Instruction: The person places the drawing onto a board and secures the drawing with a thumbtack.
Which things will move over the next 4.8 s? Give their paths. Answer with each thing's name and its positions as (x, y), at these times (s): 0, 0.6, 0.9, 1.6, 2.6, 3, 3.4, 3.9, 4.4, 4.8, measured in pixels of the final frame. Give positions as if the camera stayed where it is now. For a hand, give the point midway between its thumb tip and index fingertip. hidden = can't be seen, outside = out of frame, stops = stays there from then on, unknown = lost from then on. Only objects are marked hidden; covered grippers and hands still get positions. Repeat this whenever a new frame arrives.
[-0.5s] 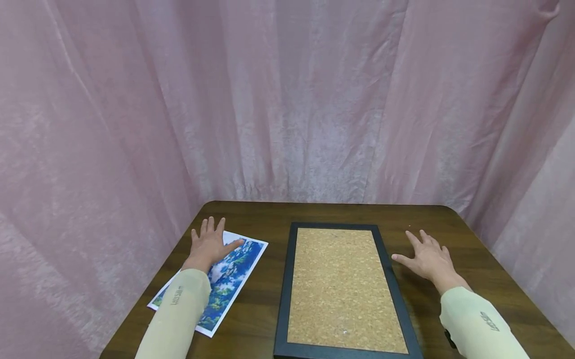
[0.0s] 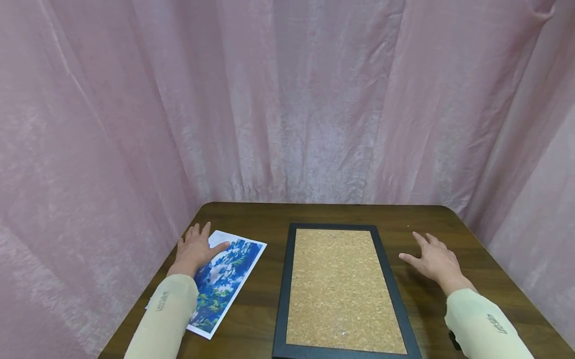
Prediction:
left hand: (216, 232) (201, 242) (195, 247) (186, 259) (175, 270) (175, 274) (173, 281) (175, 282) (174, 281) (172, 277)
right hand: (403, 243) (411, 245) (416, 246) (424, 248) (433, 250) (437, 252) (439, 253) (437, 258) (433, 264) (432, 264)

